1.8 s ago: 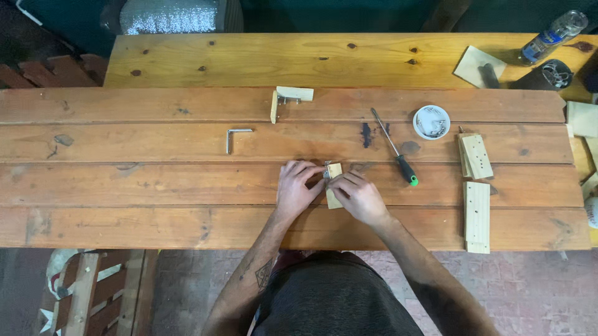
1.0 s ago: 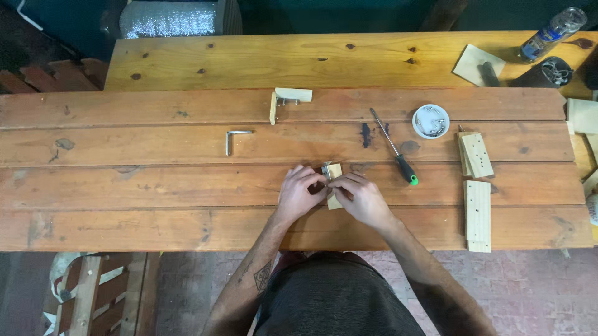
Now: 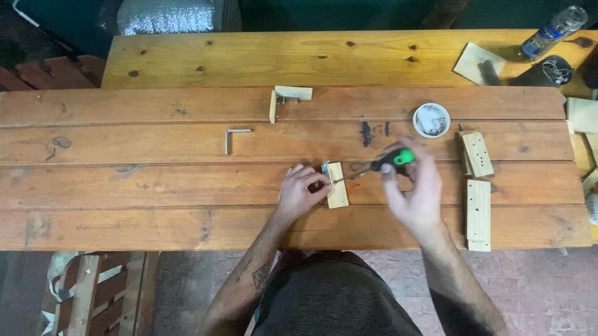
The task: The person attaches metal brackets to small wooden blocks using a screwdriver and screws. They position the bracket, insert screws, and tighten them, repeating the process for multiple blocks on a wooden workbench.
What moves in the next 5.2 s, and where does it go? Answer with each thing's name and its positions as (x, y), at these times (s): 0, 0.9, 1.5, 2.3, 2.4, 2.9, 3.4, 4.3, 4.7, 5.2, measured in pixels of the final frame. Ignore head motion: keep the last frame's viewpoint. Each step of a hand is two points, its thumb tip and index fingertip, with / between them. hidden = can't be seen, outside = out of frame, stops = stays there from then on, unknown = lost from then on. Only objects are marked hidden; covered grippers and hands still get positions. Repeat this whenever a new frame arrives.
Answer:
green and black screwdriver: (372, 166) (349, 179) (337, 186) (344, 179) (345, 179) (342, 178) (352, 183) (342, 178) (338, 173) (343, 176)
left hand: (330, 187)/(328, 184) (330, 186)/(328, 183) (329, 186)/(327, 184) (329, 186)/(327, 184) (329, 186)/(327, 184) (329, 186)/(327, 184) (330, 186)/(328, 183) (329, 188)/(328, 184) (333, 204)/(332, 179) (335, 205)/(330, 180)
right hand: (390, 168)/(404, 139) (349, 179)/(356, 166) (334, 188)/(336, 176) (343, 183)/(347, 170) (345, 182)/(351, 171) (348, 184)/(346, 167) (348, 184)/(363, 175) (343, 182)/(349, 167) (344, 179)/(334, 163) (331, 180)/(346, 168)

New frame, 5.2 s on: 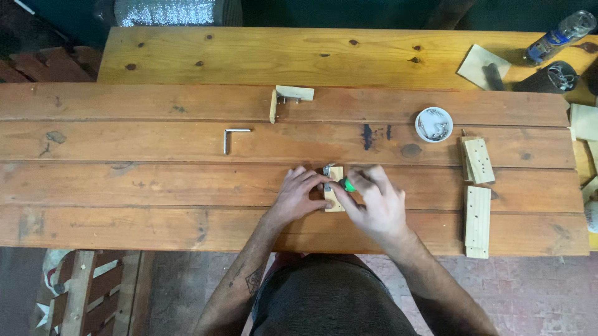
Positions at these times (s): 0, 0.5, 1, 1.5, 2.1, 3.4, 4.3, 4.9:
green and black screwdriver: (345, 185) (345, 183) (342, 179) (349, 180) (346, 184) (410, 169) (397, 172) (397, 172)
wooden block with metal bracket: (335, 189) (335, 190) (335, 189) (334, 188) (335, 187) (333, 189) (334, 186) (322, 179)
wooden block with many drilled holes: (479, 161) (479, 161) (479, 161) (479, 161) (479, 161) (479, 161) (486, 161) (397, 182)
left hand: (334, 209)/(330, 183) (333, 210)/(329, 185) (333, 211)/(328, 186) (333, 211)/(328, 185) (333, 210)/(329, 184) (331, 218)/(330, 184) (325, 200)/(323, 176) (317, 189)/(309, 161)
right hand: (332, 186)/(348, 176) (356, 186)/(346, 162) (341, 185)/(343, 170) (352, 179)/(349, 154) (349, 189)/(345, 175) (417, 185)/(433, 185) (483, 183)/(494, 175) (403, 201)/(412, 184)

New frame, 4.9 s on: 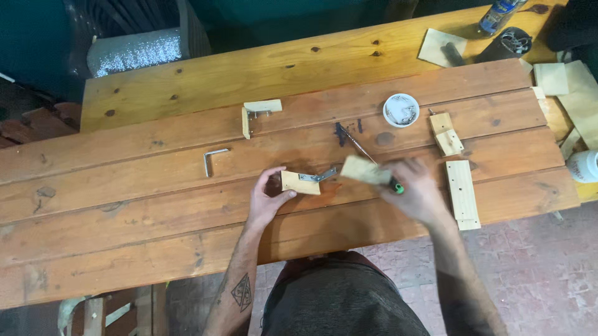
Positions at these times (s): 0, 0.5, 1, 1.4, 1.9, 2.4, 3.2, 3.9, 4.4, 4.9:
wooden block with metal bracket: (300, 183) (288, 183) (297, 187) (298, 170) (301, 164) stops
wooden block with many drilled holes: (364, 171) (326, 189) (319, 191) (312, 187) (305, 191) stops
left hand: (297, 194)/(284, 168) (290, 191)/(277, 162) (309, 204)/(299, 168) (300, 189)/(283, 165) (306, 192)/(307, 183) (306, 194)/(310, 185) (304, 192)/(311, 184) (308, 194)/(311, 187) (307, 194)/(310, 187) (313, 185)/(308, 186)
right hand: (379, 188)/(383, 170) (344, 200)/(336, 178) (337, 199)/(334, 194) (322, 208)/(320, 191) (316, 209)/(310, 195) (317, 211)/(312, 196) (318, 209)/(313, 196) (409, 114)/(407, 111) (362, 134)/(359, 130) (316, 180)/(315, 173)

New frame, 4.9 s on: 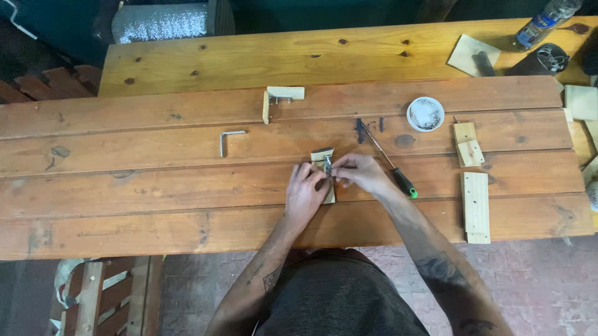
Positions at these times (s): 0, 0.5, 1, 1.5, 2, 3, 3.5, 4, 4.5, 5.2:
green and black screwdriver: (392, 165) (392, 165) (392, 165) (390, 165) (389, 150) (351, 156) (334, 161) (330, 161) (344, 157) (346, 156)
right hand: (333, 173)/(333, 166) (328, 171)/(331, 165) (330, 173)/(331, 165) (388, 188)/(398, 164) (404, 153)/(420, 126) (351, 154)/(364, 131) (337, 163)/(330, 146) (335, 166)/(320, 147) (341, 157)/(348, 138) (340, 156)/(353, 136)

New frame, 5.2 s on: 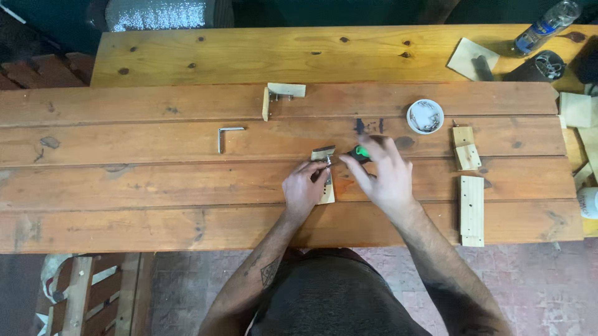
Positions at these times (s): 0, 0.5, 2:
right hand: (344, 156)/(358, 137) (348, 158)/(348, 139) (333, 160)/(346, 154)

